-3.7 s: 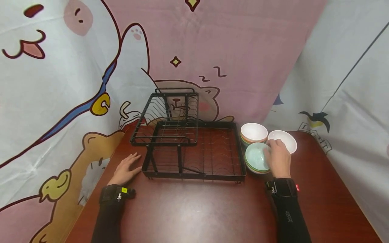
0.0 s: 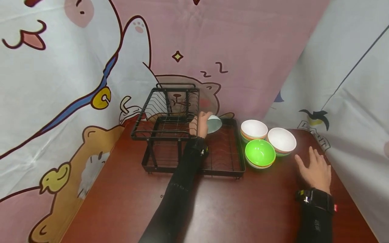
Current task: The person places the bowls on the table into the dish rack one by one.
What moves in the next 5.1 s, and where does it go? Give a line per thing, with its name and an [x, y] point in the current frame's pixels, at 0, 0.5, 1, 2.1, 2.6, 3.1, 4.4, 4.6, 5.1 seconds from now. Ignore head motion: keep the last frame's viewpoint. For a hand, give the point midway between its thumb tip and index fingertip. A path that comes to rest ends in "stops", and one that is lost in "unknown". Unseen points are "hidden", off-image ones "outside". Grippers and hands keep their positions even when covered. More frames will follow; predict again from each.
pale mint bowl: [213, 124] [210, 122] [206, 121] [202, 127] [202, 126] [191, 126] [195, 125] stops
right hand: [306, 153] [294, 161] [294, 160] [294, 160] [294, 160] [293, 161] [303, 145] [285, 140] [271, 150]

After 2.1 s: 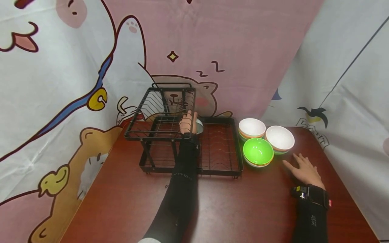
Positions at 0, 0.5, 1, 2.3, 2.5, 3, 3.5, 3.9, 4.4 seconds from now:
pale mint bowl: [198, 126] [198, 126] [187, 126] stops
bright green bowl: [258, 152] [258, 152] [258, 152] [258, 152] [258, 152] [258, 152] [253, 149] [266, 142] [245, 143]
left hand: [193, 115] [193, 115] [206, 114] [244, 219] [240, 220] [226, 213] [225, 212] [226, 209] [232, 157]
right hand: [292, 159] [292, 159] [291, 159] [301, 143] [283, 139] [269, 148] [273, 143] [283, 138] [263, 136]

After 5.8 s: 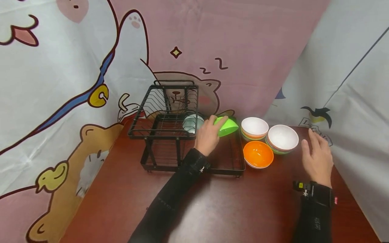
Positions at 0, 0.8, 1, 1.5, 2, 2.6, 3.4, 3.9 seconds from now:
bright green bowl: [226, 127] [206, 128] [205, 128] [201, 130] [201, 130] [193, 128] stops
left hand: [221, 125] [202, 120] [199, 118] [196, 122] [196, 119] [232, 135] [247, 210] [247, 210]
right hand: [312, 136] [302, 157] [299, 159] stops

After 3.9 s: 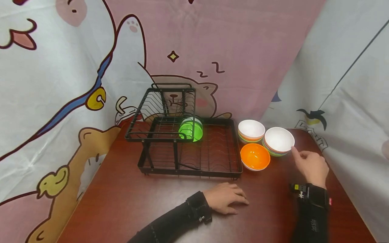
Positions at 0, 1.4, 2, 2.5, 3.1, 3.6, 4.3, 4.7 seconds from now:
orange bowl: [255, 157] [264, 146] [228, 154] [224, 148] [205, 136] [207, 135] [200, 138] [194, 138]
left hand: [244, 212] [244, 174] [223, 149] [216, 144] [201, 132] [200, 130] [196, 130] [197, 128]

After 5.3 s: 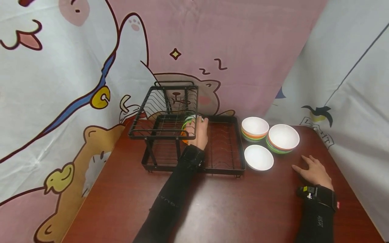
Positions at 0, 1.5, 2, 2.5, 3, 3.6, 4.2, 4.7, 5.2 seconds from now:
orange bowl: [187, 137] [193, 129] stops
white bowl: [259, 158] [259, 158] [259, 158] [256, 157] [257, 157] [265, 149] [228, 158] [228, 156] [214, 139]
left hand: [206, 126] [239, 209] [239, 209] [239, 210] [240, 210] [240, 172] [222, 155] [217, 154] [205, 140]
right hand: [302, 161] [300, 159] [277, 160] [266, 159] [267, 159] [272, 148] [238, 151] [238, 149] [278, 137]

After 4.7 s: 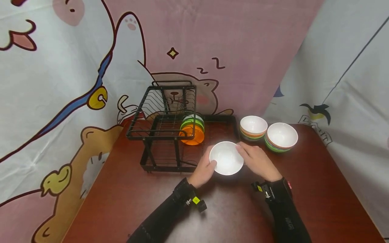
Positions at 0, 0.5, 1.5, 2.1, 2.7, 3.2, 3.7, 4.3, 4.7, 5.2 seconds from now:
white bowl: [227, 158] [213, 141] [200, 141] [200, 142] [190, 142] stops
white bowl: [282, 135] [282, 135] [282, 135] [282, 135] [282, 135] [282, 135] [282, 135] [282, 135] [281, 135] [298, 131]
left hand: [216, 154] [204, 140] [195, 136] [195, 138] [209, 141] [241, 197] [240, 207] stops
right hand: [237, 149] [277, 136] [297, 155] unknown

